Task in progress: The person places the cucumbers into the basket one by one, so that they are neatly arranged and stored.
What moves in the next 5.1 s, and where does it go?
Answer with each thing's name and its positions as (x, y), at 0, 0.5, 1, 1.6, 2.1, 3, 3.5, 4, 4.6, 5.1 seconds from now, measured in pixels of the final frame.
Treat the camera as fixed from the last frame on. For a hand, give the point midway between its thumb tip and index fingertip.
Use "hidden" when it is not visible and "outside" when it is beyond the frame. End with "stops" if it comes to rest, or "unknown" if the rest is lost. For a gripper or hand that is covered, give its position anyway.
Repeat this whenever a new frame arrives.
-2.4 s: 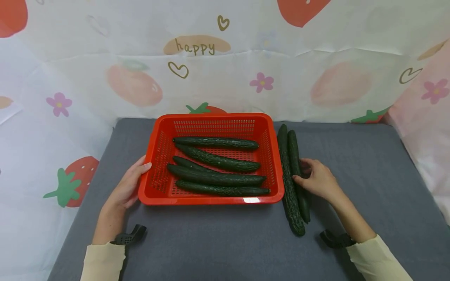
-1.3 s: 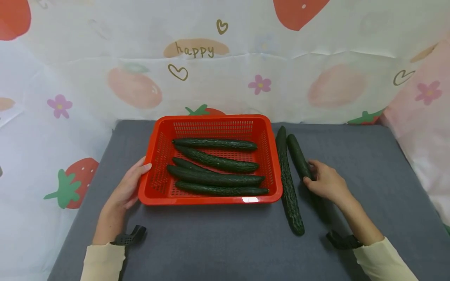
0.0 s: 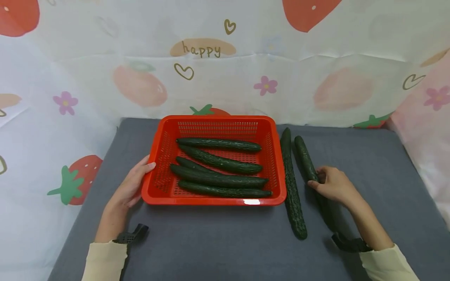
slim dark green cucumber: (314, 182) (315, 182) (317, 176) (313, 169) (307, 164) (297, 154) (292, 148) (282, 143) (269, 141) (248, 138)
right hand: (302, 174) (303, 175) (304, 169) (301, 165) (297, 161) (289, 153) (284, 150) (275, 145) (261, 143) (246, 141)

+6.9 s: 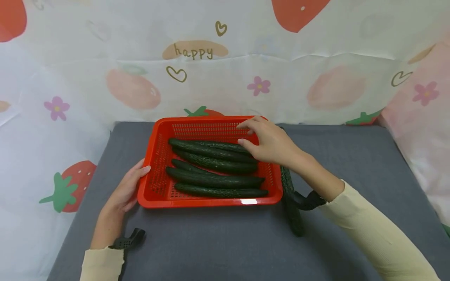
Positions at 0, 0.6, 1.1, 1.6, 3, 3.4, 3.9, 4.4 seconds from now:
long bumpy dark green cucumber: (287, 183) (287, 183) (287, 183) (287, 183) (286, 181) (287, 182) (292, 184) (297, 184)
right hand: (234, 137) (251, 140) (265, 145) (278, 147) (276, 170) (277, 172) (283, 173) (288, 172)

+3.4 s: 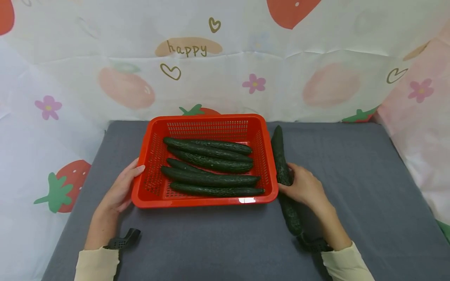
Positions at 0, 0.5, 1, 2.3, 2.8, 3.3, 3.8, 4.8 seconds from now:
long bumpy dark green cucumber: (283, 180) (288, 182) (293, 183) (296, 182) (303, 182) (303, 182) (297, 181) (302, 179)
right hand: (273, 171) (279, 171) (284, 171) (287, 173) (291, 171) (291, 172) (282, 170) (288, 166)

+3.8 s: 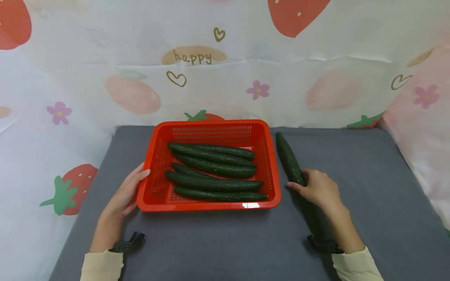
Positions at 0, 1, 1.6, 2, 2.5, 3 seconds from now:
long bumpy dark green cucumber: (300, 186) (306, 184) (311, 177) (309, 173) (303, 161) (294, 152)
right hand: (286, 175) (292, 171) (296, 166) (295, 163) (291, 157) (281, 150)

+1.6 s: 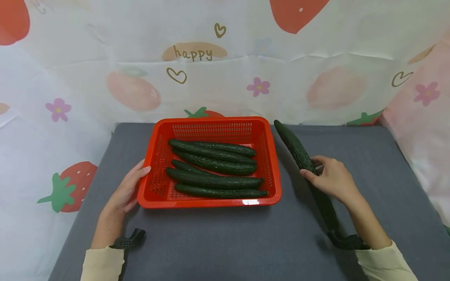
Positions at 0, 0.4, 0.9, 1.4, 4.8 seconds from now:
long bumpy dark green cucumber: (311, 174) (310, 170) (304, 158) (294, 150) (223, 155)
right hand: (296, 164) (296, 161) (292, 154) (282, 148) (231, 140)

